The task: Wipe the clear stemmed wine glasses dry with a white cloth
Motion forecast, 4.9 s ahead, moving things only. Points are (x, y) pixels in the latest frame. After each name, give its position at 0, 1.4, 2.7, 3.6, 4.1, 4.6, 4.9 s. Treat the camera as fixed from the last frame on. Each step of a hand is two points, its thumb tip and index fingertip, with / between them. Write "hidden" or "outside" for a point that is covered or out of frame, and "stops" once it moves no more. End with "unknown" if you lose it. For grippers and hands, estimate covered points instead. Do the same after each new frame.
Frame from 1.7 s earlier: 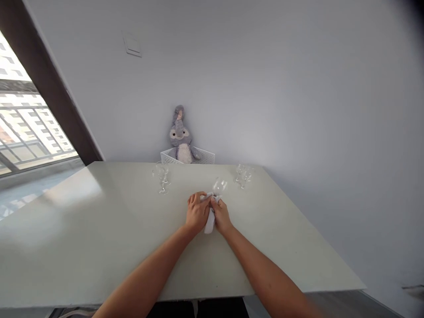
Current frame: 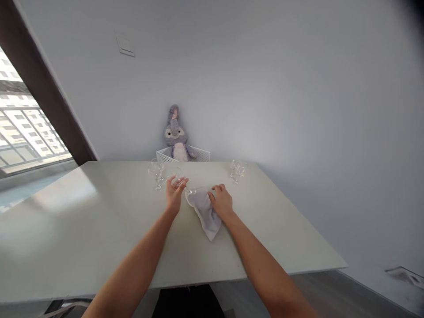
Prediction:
white cloth: (206, 212) (205, 212) (206, 202) (193, 205) (196, 204) (196, 202) (199, 199)
clear stemmed wine glass: (179, 183) (241, 179) stops
clear stemmed wine glass: (158, 178) (158, 178) (188, 184) (190, 193) (193, 191) stops
left hand: (185, 183)/(177, 177) (170, 183)/(169, 180) (187, 184)/(185, 180) (192, 188)/(195, 190) (197, 193)/(197, 186) (196, 191)/(196, 181) (192, 190)/(193, 186)
right hand: (209, 194)/(210, 190) (219, 197)/(217, 196) (210, 188)/(207, 181) (197, 208)/(191, 195) (199, 206)/(194, 192) (198, 201)/(195, 191) (204, 203)/(196, 194)

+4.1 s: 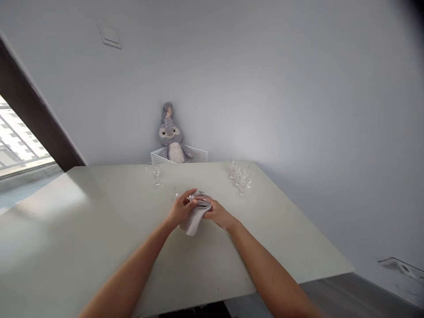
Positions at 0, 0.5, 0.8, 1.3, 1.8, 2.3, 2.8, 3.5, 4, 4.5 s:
white cloth: (196, 214) (196, 211) (199, 206) (201, 209) (203, 196) (206, 218) (220, 192) (204, 204) (193, 214) (205, 198)
clear stemmed wine glass: (192, 199) (191, 197) (194, 198) (196, 202) (186, 190) (202, 206) (203, 193) (202, 189) (186, 196) (178, 192)
left hand: (197, 202)/(197, 193) (196, 201)/(195, 187) (192, 198)/(192, 193) (191, 205)/(191, 203) (181, 199)/(179, 196) (199, 213)/(203, 210) (194, 202)/(194, 197) (191, 197)/(195, 189) (196, 200)/(190, 192) (190, 195)/(180, 189)
right hand: (200, 216)/(194, 200) (199, 210)/(195, 199) (204, 211)/(196, 200) (208, 208)/(199, 201) (202, 212)/(199, 193) (208, 201)/(207, 208) (217, 191)/(212, 191) (204, 203)/(204, 201) (198, 217)/(194, 209) (206, 202)/(204, 193)

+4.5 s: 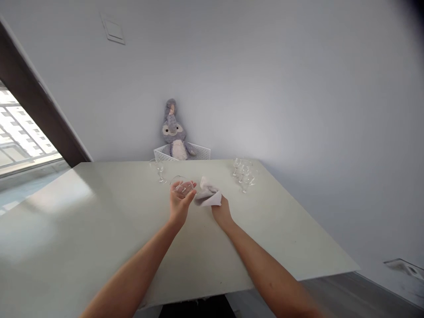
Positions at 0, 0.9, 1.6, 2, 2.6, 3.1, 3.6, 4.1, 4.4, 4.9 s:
white cloth: (209, 194) (187, 247) (187, 247) (187, 247) (184, 238) (194, 230) (206, 214) (191, 218) stops
clear stemmed wine glass: (182, 187) (213, 198) (252, 185) (259, 189) stops
clear stemmed wine glass: (159, 170) (159, 170) (159, 170) (159, 170) (159, 170) (157, 169) (179, 178) (186, 195) (188, 200) (190, 203)
left hand: (194, 191)/(183, 184) (208, 208)/(197, 186) (200, 198)/(191, 183) unknown
right hand: (209, 198)/(207, 189) (214, 205)/(210, 201) (246, 192)/(245, 191) (255, 196)/(254, 196) (180, 237)/(183, 222) (193, 205)/(196, 212) (214, 194)/(213, 191) (199, 203)/(196, 192) (194, 210)/(192, 204) (192, 214)/(193, 210)

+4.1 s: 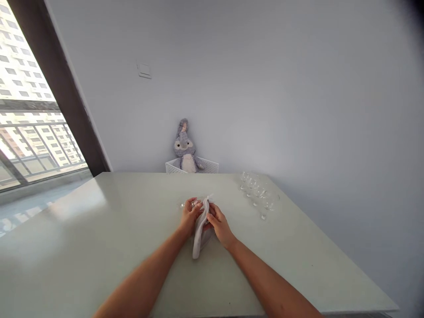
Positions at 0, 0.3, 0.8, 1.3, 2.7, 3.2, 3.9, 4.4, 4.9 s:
white cloth: (201, 228) (201, 228) (200, 228) (200, 226) (218, 194) (217, 214) (208, 222) (206, 222) (203, 239)
clear stemmed wine glass: (195, 205) (198, 211) (200, 214) (200, 213) (201, 202) (216, 206) (199, 204) (194, 200) (171, 196)
left hand: (198, 204)/(196, 200) (205, 211)/(204, 204) (198, 203)/(205, 208) (199, 203)/(207, 204) (194, 208)/(196, 206) (206, 213)/(208, 205) (206, 207)/(201, 198) (197, 202)/(195, 195) (185, 198)/(168, 191)
right hand: (208, 214)/(206, 203) (203, 220)/(201, 215) (201, 225)/(202, 221) (201, 223)/(203, 222) (214, 211)/(212, 199) (224, 199)/(217, 203) (207, 219)/(206, 215) (207, 220)/(204, 218) (203, 224)/(198, 220)

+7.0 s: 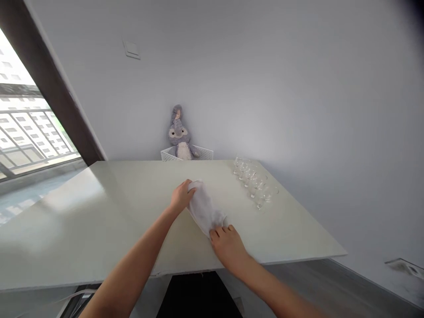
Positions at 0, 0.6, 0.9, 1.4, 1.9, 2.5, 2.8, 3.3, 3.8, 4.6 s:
white cloth: (205, 210) (206, 206) (215, 176) (179, 171) (139, 223) (191, 235) (191, 233) (202, 221) (209, 213) (211, 237)
left hand: (194, 190)/(193, 185) (190, 222)/(190, 222) (164, 245)/(156, 261) (164, 247)/(159, 261) (150, 254)/(149, 267) (162, 235)/(171, 223) (164, 233)/(169, 227) (187, 238)/(189, 222) (177, 209)/(177, 217) (189, 229)/(192, 221)
right hand: (211, 239)/(210, 236) (204, 221)/(203, 205) (208, 183)/(212, 176) (171, 179)/(177, 172) (138, 248)/(134, 228) (221, 253)/(212, 250) (210, 255)/(203, 257) (225, 207)/(215, 206) (256, 203)/(245, 200) (245, 228)/(237, 220)

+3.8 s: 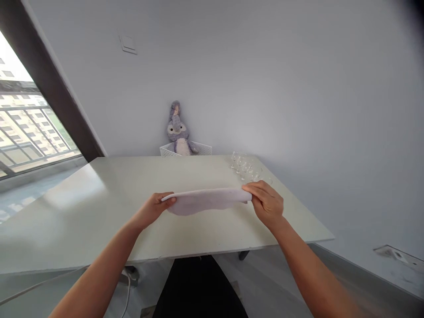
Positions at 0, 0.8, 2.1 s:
white cloth: (207, 200) (211, 223) (211, 221)
clear stemmed wine glass: (259, 186) (259, 186) (203, 176)
clear stemmed wine glass: (246, 170) (246, 170) (202, 167)
left hand: (176, 197)/(176, 205) (188, 216)/(191, 209) (190, 202)/(193, 201)
right hand: (249, 190)/(239, 187) (241, 214)/(233, 208) (195, 188)/(200, 172)

